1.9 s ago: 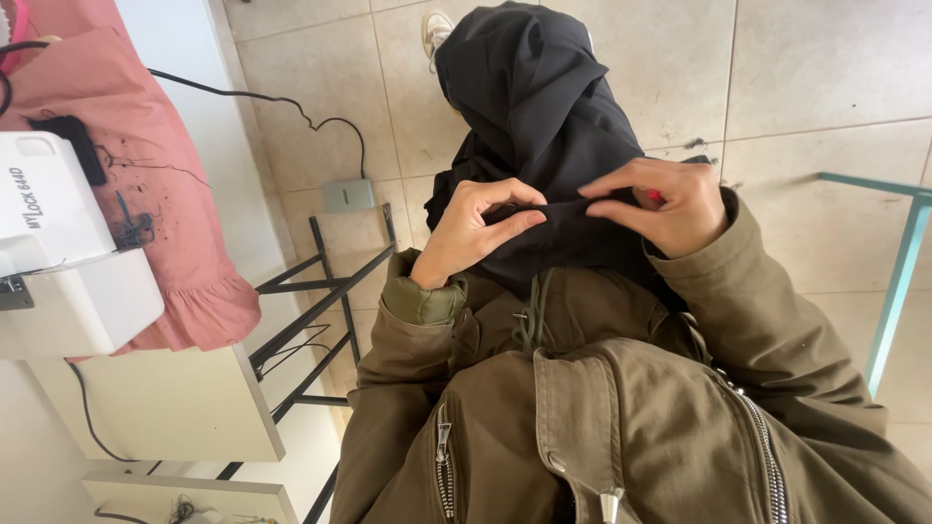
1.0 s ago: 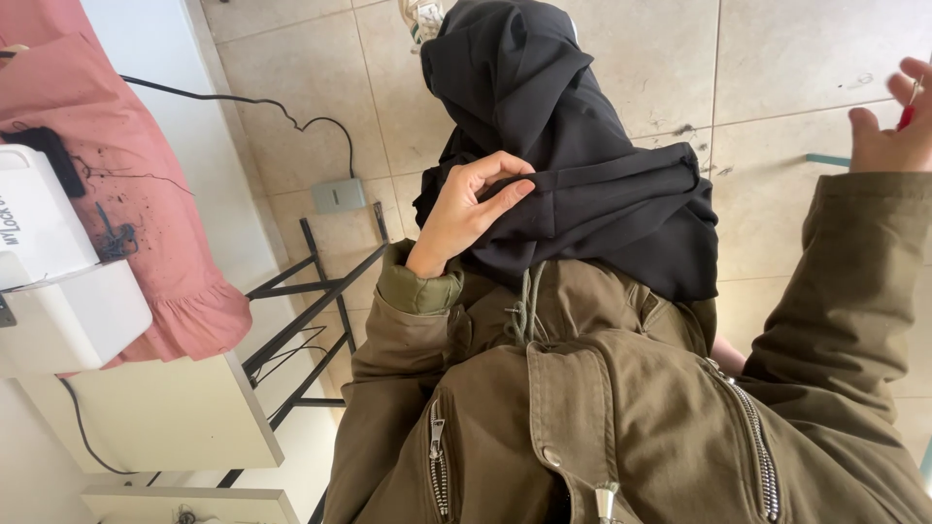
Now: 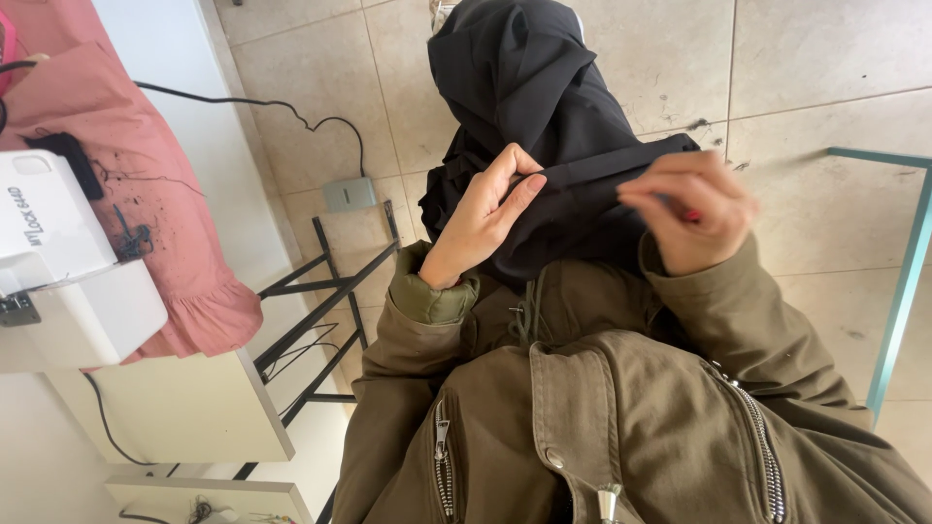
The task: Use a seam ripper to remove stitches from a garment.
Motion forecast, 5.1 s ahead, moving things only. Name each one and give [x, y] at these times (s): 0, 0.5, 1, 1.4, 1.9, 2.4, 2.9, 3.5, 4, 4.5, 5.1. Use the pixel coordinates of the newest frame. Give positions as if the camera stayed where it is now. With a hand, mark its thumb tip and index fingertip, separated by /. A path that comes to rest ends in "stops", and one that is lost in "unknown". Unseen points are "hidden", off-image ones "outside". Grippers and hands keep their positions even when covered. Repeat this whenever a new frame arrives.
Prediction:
red seam ripper: [690, 215] [677, 216] [783, 158] [823, 157] [747, 122] [630, 231] [614, 243] [592, 264] [653, 227] [795, 187] [647, 232]
left hand: [543, 180]/[530, 185] [525, 173]/[521, 187] [580, 201]/[578, 200] [519, 217]/[493, 209] [547, 199]/[554, 190] [554, 187]/[566, 195] [551, 180]/[523, 221] [553, 176]/[537, 219] [575, 217]/[587, 198] [570, 222]/[585, 204] [576, 231]/[586, 214]
right hand: [624, 192]/[636, 186] [610, 199]/[616, 190] [746, 137]/[731, 99] [751, 147]/[744, 153] [691, 121]/[694, 108] [574, 219]/[579, 209] [570, 225]/[567, 212] [578, 239]/[554, 234] [594, 210]/[595, 194] [755, 130]/[753, 133] [590, 220]/[586, 195]

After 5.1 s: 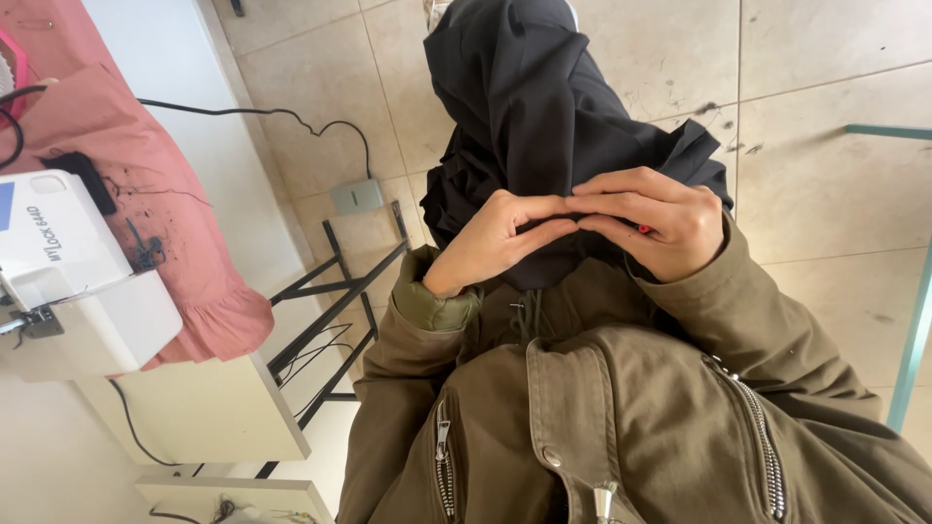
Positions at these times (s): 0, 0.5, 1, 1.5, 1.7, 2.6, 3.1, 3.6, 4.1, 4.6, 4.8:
black garment: [548, 146] [544, 141] [547, 146] [565, 149] [563, 138] [558, 143] [569, 147] stops
red seam ripper: [644, 229] [624, 224] [726, 182] [860, 150] [628, 222] [660, 253] [670, 245] [680, 236] [728, 224] [671, 250] [723, 235]
left hand: [573, 229]/[583, 212] [586, 231]/[579, 144] [586, 232]/[575, 146] [580, 224]/[576, 176] [577, 218]/[585, 166] [565, 233]/[568, 238] [563, 239]/[567, 243] [549, 239]/[552, 245] [569, 232]/[580, 232] [584, 238]/[581, 241] [586, 235]/[572, 245]
right hand: [586, 218]/[581, 193] [574, 221]/[577, 202] [676, 154]/[677, 163] [803, 121]/[817, 91] [582, 221]/[583, 188] [605, 243]/[615, 235] [911, 116]/[916, 108] [617, 235]/[613, 210] [671, 197]/[677, 198] [616, 239]/[614, 225] [643, 215]/[650, 207]

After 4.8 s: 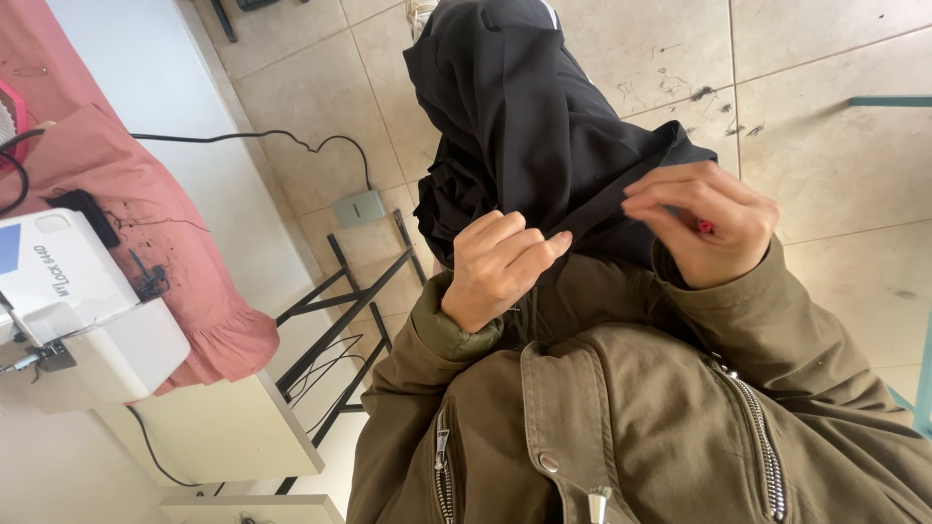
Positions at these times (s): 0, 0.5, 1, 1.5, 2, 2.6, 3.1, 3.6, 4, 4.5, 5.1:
red seam ripper: [705, 227] [715, 224] [672, 236] [694, 215] [654, 236] [611, 258] [626, 252] [655, 193] [681, 139] [693, 150] [691, 210]
left hand: [568, 235]/[553, 246] [576, 241]/[550, 238] [556, 221]/[521, 225] [531, 216]/[512, 221] [523, 204]/[510, 213] [521, 197]/[512, 208] [519, 197]/[510, 207] [508, 202]/[496, 210] [467, 198]/[454, 191] [581, 219]/[585, 191] [554, 199]/[580, 201]
right hand: [624, 211]/[630, 203] [649, 198]/[653, 197] [615, 202]/[623, 184] [633, 178]/[638, 172] [607, 218]/[609, 214] [577, 229]/[577, 219] [590, 216]/[596, 208] unknown

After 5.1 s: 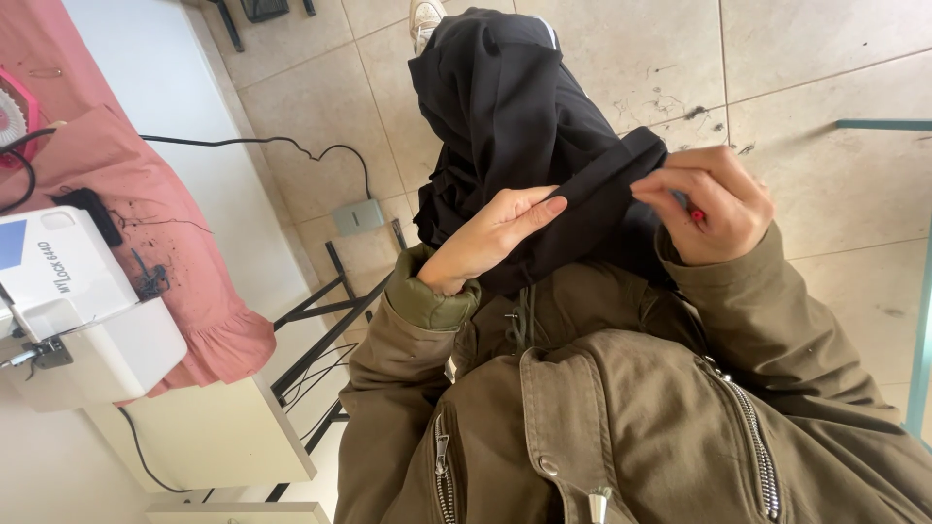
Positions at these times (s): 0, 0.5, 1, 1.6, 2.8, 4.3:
red seam ripper: [698, 217] [692, 229] [685, 227] [675, 233] [690, 239] [693, 226]
left hand: [564, 204]/[588, 206] [558, 203]/[584, 195] [553, 207]/[586, 188] [545, 213]/[575, 194] [546, 225]/[578, 200] [593, 247]/[598, 223]
right hand: [624, 200]/[632, 193] [628, 207]/[639, 197] [627, 206]/[636, 195] [613, 219]/[622, 209] [626, 222]/[635, 214] [624, 216]/[626, 204]

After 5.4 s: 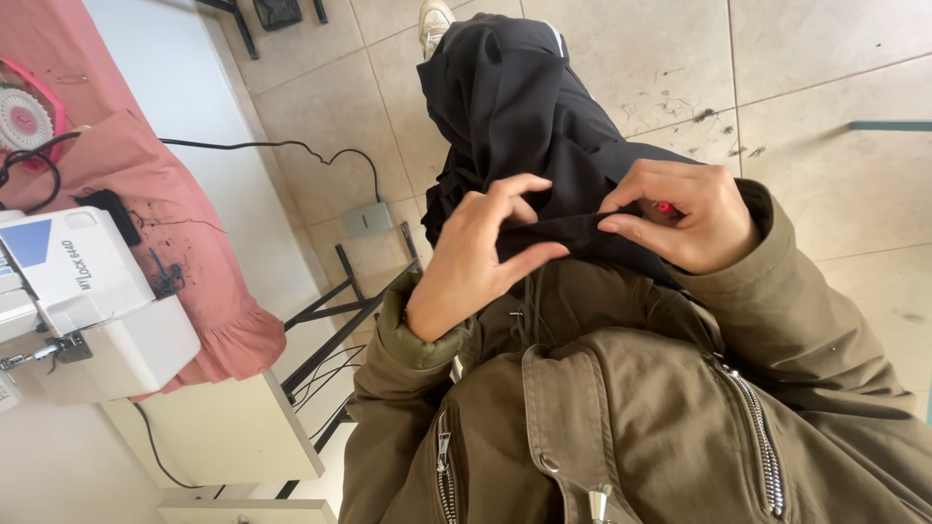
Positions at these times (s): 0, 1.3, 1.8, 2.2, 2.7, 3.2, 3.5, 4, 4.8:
black garment: [542, 157] [549, 163] [557, 179] [558, 171] [561, 176] [544, 167] stops
red seam ripper: [663, 208] [670, 225] [833, 155] [644, 254] [847, 119] [652, 194] [648, 231] [663, 219] [676, 240]
left hand: [555, 241]/[540, 201] [559, 228]/[578, 214] [529, 197]/[559, 186] [511, 182]/[562, 177] [499, 183]/[548, 187] [478, 200]/[510, 203] [564, 250]/[559, 220] [563, 244]/[566, 228] [564, 242]/[574, 229]
right hand: [606, 226]/[610, 211] [614, 204]/[625, 196] [780, 113]/[811, 89] [585, 232]/[586, 214] [820, 99]/[849, 68] [601, 216]/[599, 208] [598, 235]/[598, 224] [597, 235]/[594, 211] [607, 210]/[615, 203]

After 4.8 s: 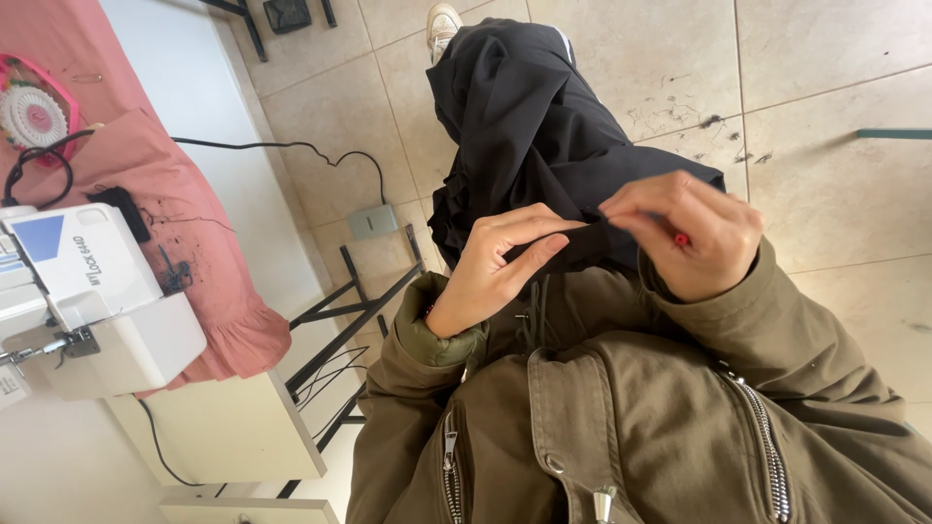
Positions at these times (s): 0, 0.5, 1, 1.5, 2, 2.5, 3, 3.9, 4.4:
black garment: [550, 160] [553, 159] [552, 164] [564, 175] [557, 170] [561, 171] [546, 171] [540, 160] [548, 165]
red seam ripper: [681, 240] [644, 260] [609, 268] [794, 123] [657, 215] [608, 228] [723, 197] [671, 247] [706, 235]
left hand: [569, 242]/[579, 229] [563, 234]/[581, 231] [559, 223]/[572, 233] [548, 217]/[583, 227] [509, 210]/[548, 235] [484, 210]/[513, 237] [516, 221]/[523, 221] [574, 240]/[575, 220] [577, 238]/[586, 218]
right hand: [612, 209]/[621, 203] [587, 229]/[592, 216] [582, 218]/[586, 210] [746, 110]/[745, 105] [599, 231]/[597, 222] [570, 258]/[567, 220] [661, 208]/[665, 200] [601, 215]/[604, 206] [625, 202]/[637, 197]

